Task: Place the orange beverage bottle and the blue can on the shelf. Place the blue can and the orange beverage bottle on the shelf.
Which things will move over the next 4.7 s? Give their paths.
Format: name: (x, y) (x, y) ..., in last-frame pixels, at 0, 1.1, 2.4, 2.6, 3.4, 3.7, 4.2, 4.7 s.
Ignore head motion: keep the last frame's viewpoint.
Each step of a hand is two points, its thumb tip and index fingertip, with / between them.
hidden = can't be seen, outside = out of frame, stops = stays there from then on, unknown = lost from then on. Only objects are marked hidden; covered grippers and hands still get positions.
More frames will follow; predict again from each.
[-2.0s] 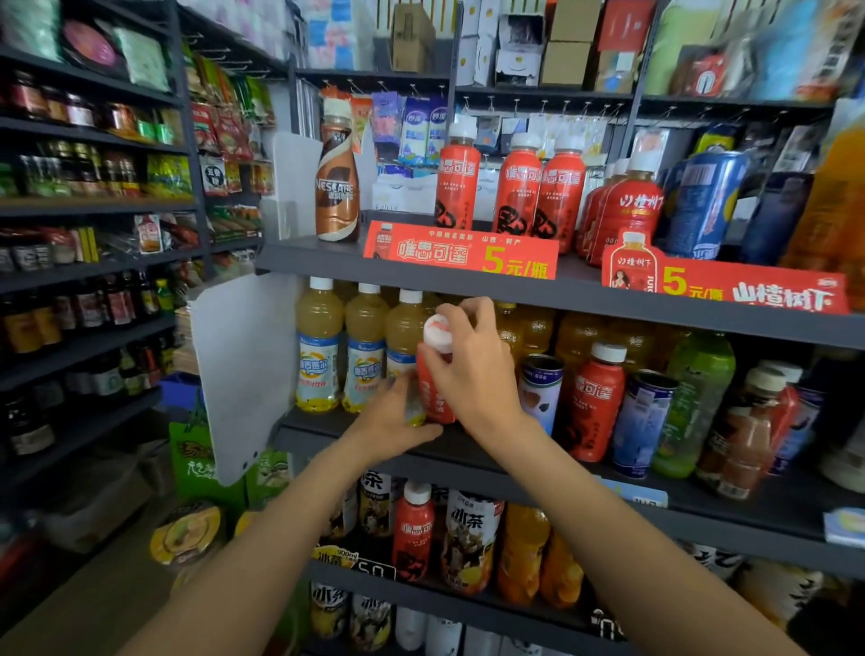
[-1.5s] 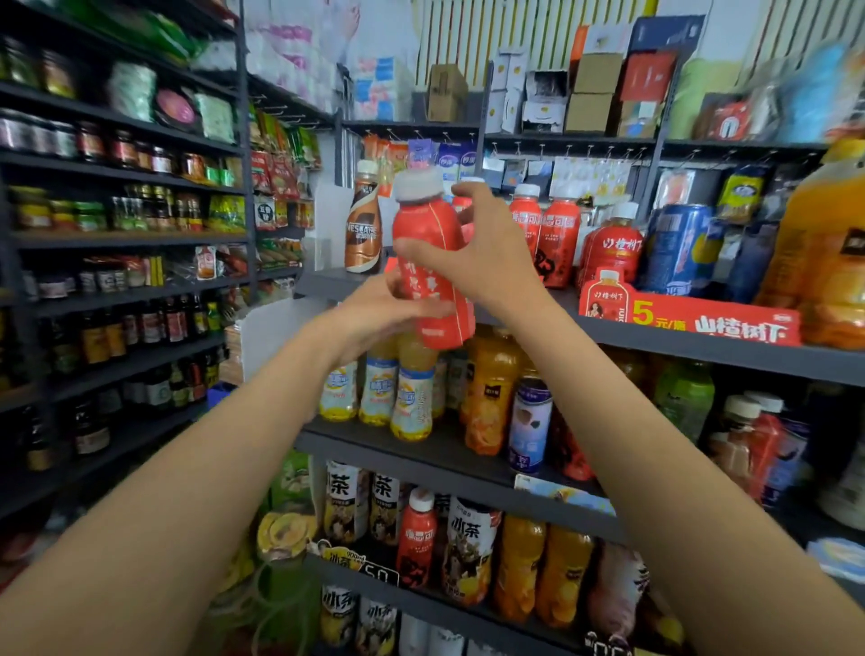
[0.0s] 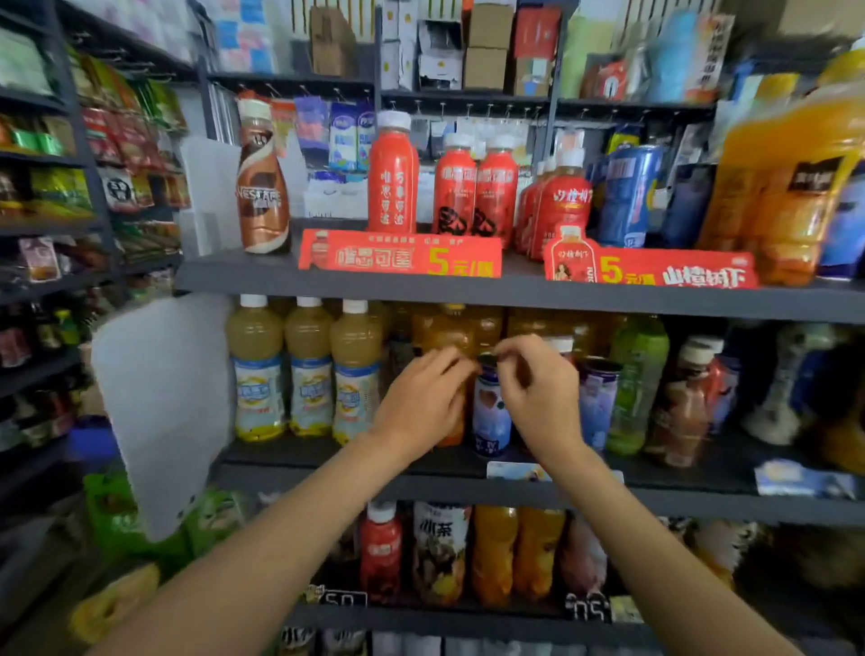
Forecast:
blue and purple can: (492, 407) (582, 253) outside outside hidden hidden outside outside
left hand: (456, 386)/(472, 367) (601, 268)/(577, 234) (864, 245)/outside (861, 262)/outside outside outside outside outside
right hand: (506, 352)/(494, 349) (627, 143)/(614, 158) (853, 264)/outside (846, 266)/outside outside outside outside outside

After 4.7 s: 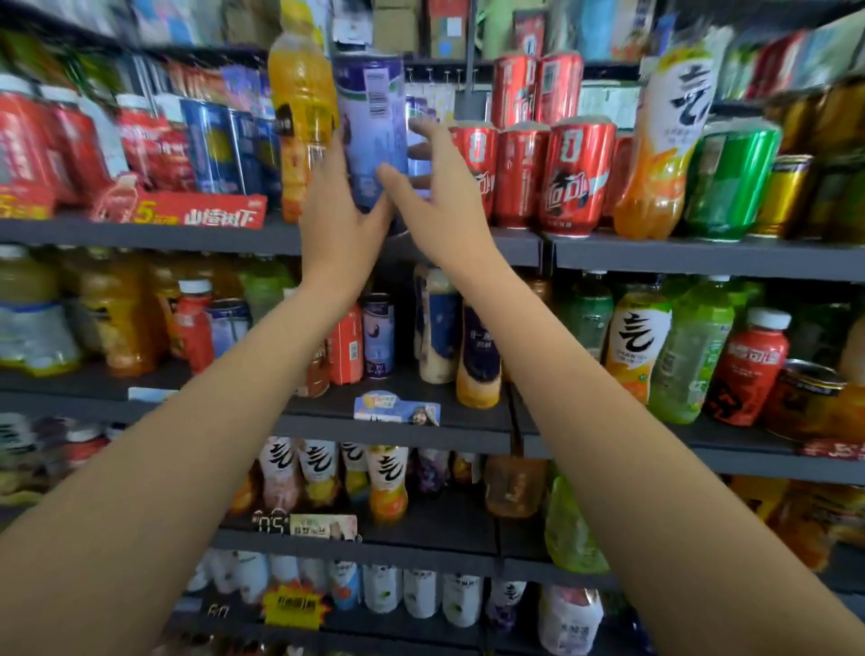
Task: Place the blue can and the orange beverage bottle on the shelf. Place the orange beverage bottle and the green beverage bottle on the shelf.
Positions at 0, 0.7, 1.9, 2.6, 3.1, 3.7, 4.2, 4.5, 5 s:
blue and purple can: (372, 133) (361, 153) (356, 187) (356, 187) (356, 187) (356, 187) (356, 187) hidden hidden
orange soda bottle with white label and black cap: (637, 345) (637, 345) (637, 345) (637, 345) (634, 344) (643, 359) (661, 416) (524, 496) (421, 511)
left hand: (397, 170)/(352, 129) (371, 202)/(329, 149) (562, 377)/(572, 351) (643, 399)/(636, 357) (602, 403)/(601, 369) (628, 393)/(610, 356) (690, 465)/(645, 399) (546, 544)/(511, 474) (436, 539)/(414, 493)
right hand: (380, 166)/(406, 125) (380, 233)/(374, 181) (633, 374)/(612, 366) (669, 391)/(685, 360) (618, 392)/(648, 362) (606, 387)/(633, 372) (631, 455)/(644, 443) (501, 537)/(527, 509) (408, 555)/(435, 519)

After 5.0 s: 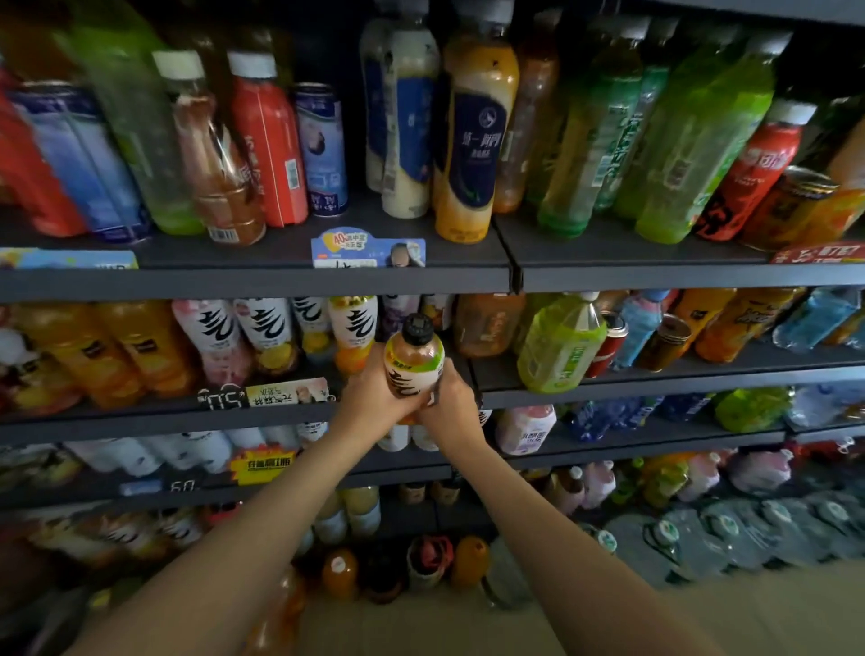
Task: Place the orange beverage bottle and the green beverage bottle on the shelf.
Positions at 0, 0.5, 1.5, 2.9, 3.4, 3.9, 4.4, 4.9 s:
orange soda bottle with white label and black cap: (414, 363) (405, 336) stops
orange soda bottle with white label and black cap: (843, 176) (843, 176) (843, 176) (864, 166) (838, 164) outside (841, 226) (462, 377)
left hand: (434, 388)/(400, 346) (423, 351)/(395, 322) (444, 347)/(450, 349) outside outside/(862, 112) outside outside/(821, 247) (487, 417)/(450, 377)
right hand: (402, 407)/(424, 369) (403, 367)/(416, 339) (481, 359)/(460, 353) outside outside outside outside (459, 395)/(480, 330)

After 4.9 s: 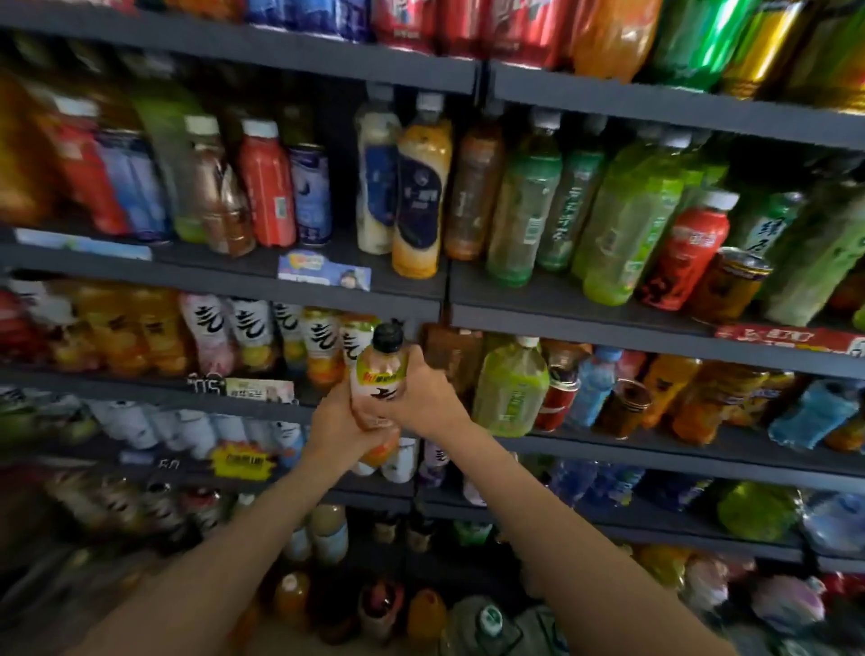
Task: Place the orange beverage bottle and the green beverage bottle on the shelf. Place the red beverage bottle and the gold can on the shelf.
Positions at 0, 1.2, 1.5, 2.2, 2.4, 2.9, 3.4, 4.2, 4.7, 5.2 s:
orange soda bottle with white label and black cap: (380, 390) (402, 358) stops
gold can: (727, 285) (727, 285) (727, 285) (727, 285) (727, 285) (717, 280) (811, 237) outside (817, 37) (802, 44)
left hand: (392, 428)/(370, 388) (372, 396)/(378, 355) (374, 396)/(382, 372) (651, 309)/(652, 251) (718, 313)/(725, 245) (702, 286)/(710, 222) (777, 288)/(758, 202) outside (864, 31)/outside (807, 62)/outside
right hand: (353, 395)/(400, 350) (391, 378)/(418, 369) (418, 394)/(437, 391) (734, 328)/(754, 306) (751, 314)/(785, 276) (726, 276)/(757, 263) (815, 220)/(853, 230) outside (829, 90)/(859, 45) (855, 87)/outside

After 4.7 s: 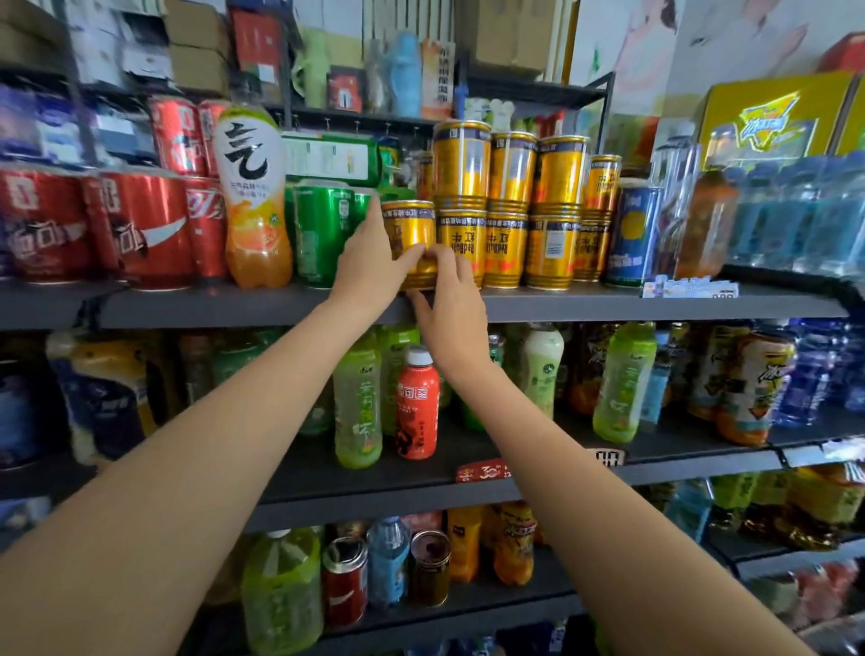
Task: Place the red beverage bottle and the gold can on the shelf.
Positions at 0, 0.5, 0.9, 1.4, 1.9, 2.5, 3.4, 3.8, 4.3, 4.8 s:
red bottle with white cap: (418, 403) (418, 403) (418, 403) (418, 403) (418, 403) (332, 391) outside outside outside outside
left hand: (423, 243)/(377, 187) (407, 261)/(381, 219) (408, 262)/(381, 218) (444, 291)/(449, 257) (402, 417)/(399, 370) (346, 468)/(311, 398) outside outside outside outside
right hand: (419, 283)/(427, 251) (441, 277)/(447, 257) (442, 267)/(486, 232) (523, 299)/(526, 287) (419, 411)/(441, 345) (294, 423)/(340, 352) outside outside outside outside

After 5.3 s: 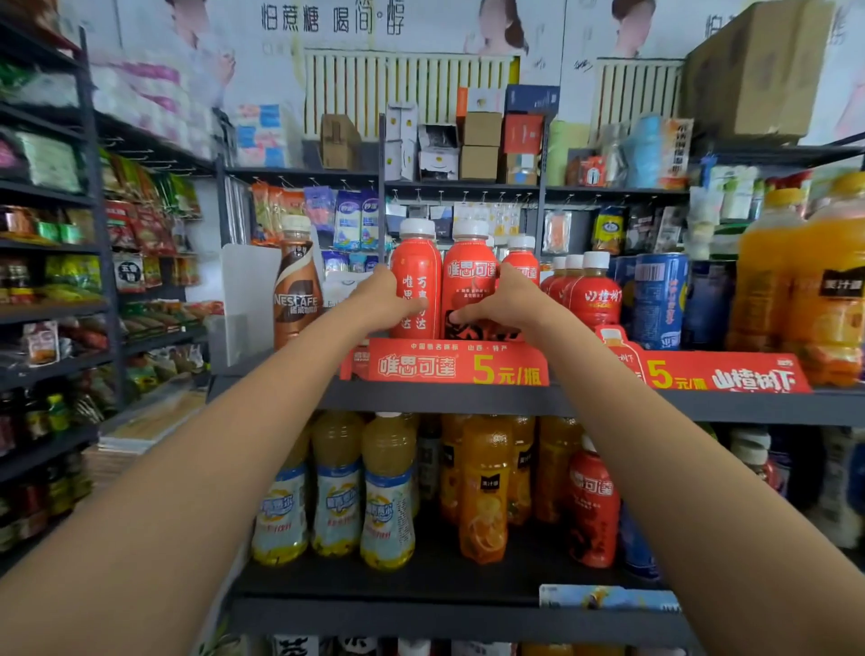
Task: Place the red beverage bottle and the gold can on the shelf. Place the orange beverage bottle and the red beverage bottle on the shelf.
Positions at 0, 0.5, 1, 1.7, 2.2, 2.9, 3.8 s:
orange juice bottle with yellow cap: (485, 487) (485, 487) (485, 487) (485, 470) (459, 475) (493, 494) (493, 494)
red bottle with white cap: (593, 503) (593, 503) (593, 503) (593, 503) (593, 503) (581, 489) (546, 260)
left hand: (429, 300)/(400, 282) (409, 360)/(413, 325) (386, 559)/(395, 529) (385, 542)/(385, 493) (404, 547)/(409, 505) (580, 534)/(553, 467) (581, 261)/(546, 257)
right hand: (446, 317)/(478, 281) (456, 361)/(446, 336) (488, 572)/(494, 548) (452, 516)/(488, 483) (437, 516)/(481, 488) (583, 478)/(598, 428) (544, 337)/(604, 258)

